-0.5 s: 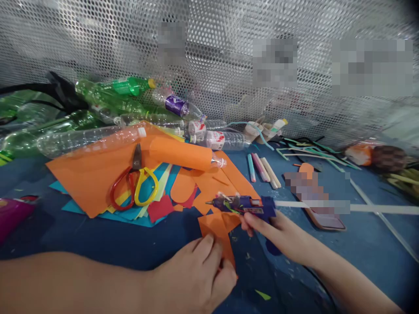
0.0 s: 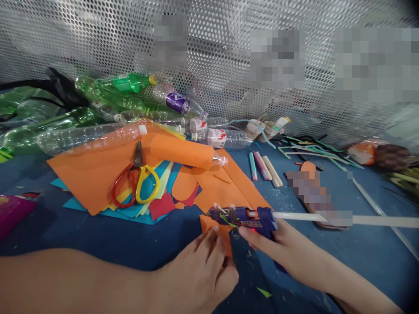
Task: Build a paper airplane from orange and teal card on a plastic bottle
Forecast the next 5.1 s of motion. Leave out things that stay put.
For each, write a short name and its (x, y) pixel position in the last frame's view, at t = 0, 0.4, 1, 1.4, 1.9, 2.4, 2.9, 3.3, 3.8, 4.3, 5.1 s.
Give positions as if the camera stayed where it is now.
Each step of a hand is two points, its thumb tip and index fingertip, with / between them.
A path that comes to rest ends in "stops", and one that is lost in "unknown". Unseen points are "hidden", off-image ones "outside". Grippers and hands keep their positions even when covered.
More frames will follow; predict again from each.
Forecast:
blue hot glue gun: (250, 219) (243, 222) (243, 220) (259, 223) (251, 221) (268, 220) (268, 210) (266, 203) stops
rounded orange card wing: (221, 239) (221, 240) (221, 240) (220, 238) (221, 238) (221, 238) (221, 264) (221, 264) (212, 237) (209, 234) (209, 233)
thin orange card strip: hidden hidden hidden hidden hidden hidden (231, 252) (226, 237) (212, 217) (207, 218) (206, 218)
left hand: (220, 279)/(230, 261) (220, 279)/(233, 262) (219, 274)/(231, 262) (220, 277)/(231, 262) (219, 276)/(232, 263) (222, 277)/(230, 261) (221, 251)/(226, 253) (216, 236)/(219, 242) (236, 298)/(228, 259) (236, 302)/(227, 255) (235, 287)/(222, 261)
right hand: (239, 228)/(233, 225) (236, 234)/(222, 220) (237, 232)/(223, 219) (251, 238)/(235, 213) (245, 234)/(229, 211) (263, 234)/(249, 217) (279, 232)/(278, 215) (230, 242)/(230, 241) (224, 217)/(217, 218) (214, 220)/(211, 223) (212, 218)/(209, 221)

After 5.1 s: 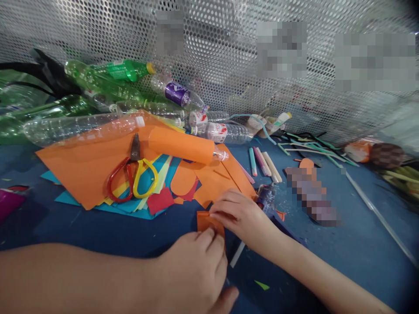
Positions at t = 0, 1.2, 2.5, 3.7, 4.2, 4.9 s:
rounded orange card wing: (209, 229) (209, 249) stops
thin orange card strip: (206, 214) (210, 215) (214, 220) (206, 218) stops
left hand: (235, 282)/(222, 256) (198, 213)/(201, 218) (194, 222)/(193, 232) (199, 215)/(200, 224) (202, 218)/(199, 230) (204, 219)/(203, 223)
right hand: (212, 213)/(209, 217) (224, 215)/(216, 212) (223, 228)/(221, 235) (215, 218)/(214, 224) (220, 236)/(217, 242) (220, 221)/(216, 224)

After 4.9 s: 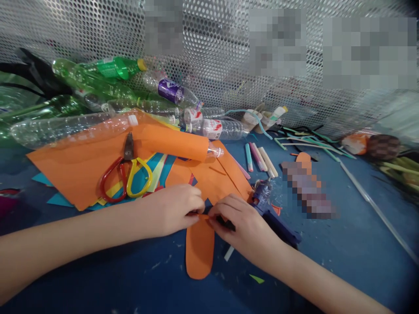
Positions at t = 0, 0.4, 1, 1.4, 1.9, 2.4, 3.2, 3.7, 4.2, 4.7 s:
rounded orange card wing: (200, 247) (201, 236) (212, 219) (213, 223) (211, 223) (183, 194) (168, 198) stops
thin orange card strip: (204, 216) (210, 210) (223, 199) (223, 194) (223, 198) (190, 174) (175, 179) stops
thin orange card strip: (216, 170) (216, 170) (216, 170) (216, 170) (216, 170) (216, 170) (216, 170) (222, 188) (225, 194) (222, 198)
small orange card rectangle: hidden hidden hidden hidden hidden hidden (206, 201) (210, 215) (208, 211) (208, 211)
left hand: (198, 216)/(197, 220) (206, 209)/(204, 214) (212, 197)/(216, 197) (209, 194)/(215, 194) (211, 199)/(215, 196) (182, 173)/(185, 175) (221, 251)/(216, 217) (225, 278)/(220, 241) (178, 175)/(179, 180) (180, 169)/(183, 164)
right hand: (213, 217)/(210, 221) (217, 214)/(213, 215) (233, 208)/(222, 200) (232, 200)/(223, 194) (232, 202)/(223, 199) (240, 186)/(231, 186) (233, 189)/(220, 179) (232, 192)/(226, 193) (239, 197)/(227, 195) (234, 201)/(224, 198)

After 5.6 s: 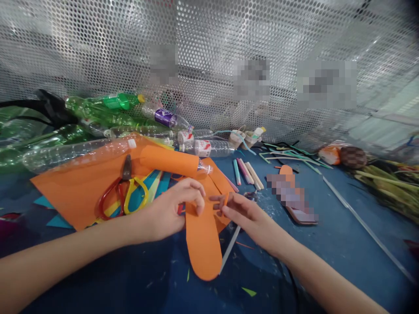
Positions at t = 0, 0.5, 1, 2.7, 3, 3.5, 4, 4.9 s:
blue hot glue gun: (251, 197) (251, 197) (251, 197) hidden (228, 231) (221, 232) (229, 234) (228, 233)
rounded orange card wing: (204, 241) (208, 254) (206, 266) (204, 254) (204, 258) stops
thin orange card strip: (226, 200) (210, 222) (200, 231) hidden hidden hidden hidden hidden
left hand: (194, 212)/(197, 215) (205, 252)/(214, 241) (198, 291)/(209, 274) (205, 291)/(211, 276) (208, 294)/(212, 277) stops
right hand: (221, 207)/(222, 212) (215, 227)/(216, 232) (209, 235)/(203, 232) unknown

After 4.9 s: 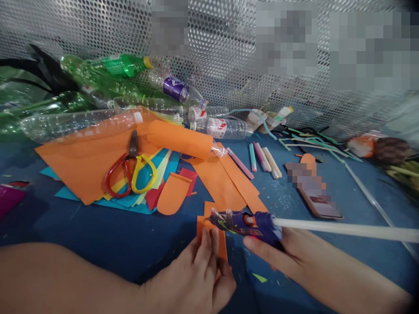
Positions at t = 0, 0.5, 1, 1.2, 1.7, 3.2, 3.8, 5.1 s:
blue hot glue gun: (251, 225) (265, 228) (285, 218) (277, 185) (266, 188) stops
rounded orange card wing: (218, 243) (217, 241) (214, 236) (214, 231) (217, 257) (214, 233) (218, 265) (209, 248)
thin orange card strip: hidden hidden hidden hidden (230, 229) (208, 214) hidden (212, 216)
left hand: (220, 277)/(224, 262) (220, 279)/(222, 263) (219, 277)/(225, 260) (221, 276)/(225, 258) (210, 234)/(221, 226) (233, 299)/(222, 250) (223, 251)/(214, 242) (203, 210)/(204, 219)
right hand: (254, 248)/(240, 242) (271, 254)/(260, 242) (283, 236)/(270, 219) (277, 201)/(277, 194) (247, 224)/(241, 217) (222, 215)/(219, 220) (220, 216)/(218, 222) (224, 219)/(217, 221)

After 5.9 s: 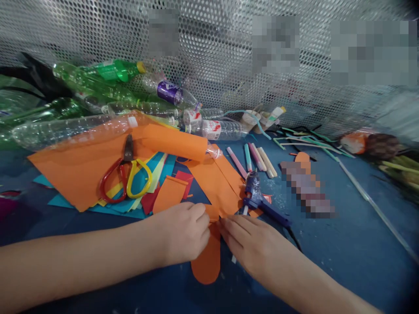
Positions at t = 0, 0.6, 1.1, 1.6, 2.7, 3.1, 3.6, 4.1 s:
rounded orange card wing: (170, 193) (170, 193) (170, 193) (170, 193) (170, 193) (170, 193) (175, 200) (174, 217)
rounded orange card wing: (207, 256) (197, 245) (201, 231) (207, 242) (212, 220) (218, 219) (203, 251) (204, 251)
thin orange card strip: (177, 181) (177, 181) (177, 181) (177, 181) (177, 181) (177, 181) (183, 179) (180, 193)
thin orange card strip: (215, 221) (206, 218) (213, 207) (216, 216) (218, 199) (221, 191) (201, 217) (205, 216)
left hand: (202, 228)/(197, 234) (196, 212)/(199, 215) (207, 211)/(210, 205) (212, 217)/(216, 220) (207, 199)/(209, 199) (189, 162)/(190, 163) (177, 179)/(177, 181) (182, 150)/(183, 144)
right hand: (230, 235)/(223, 237) (215, 223)/(211, 223) (223, 214)/(222, 214) (221, 217)/(220, 217) (230, 206)/(220, 198) (232, 197)/(227, 194) (215, 219)/(208, 219) (220, 216)/(210, 213)

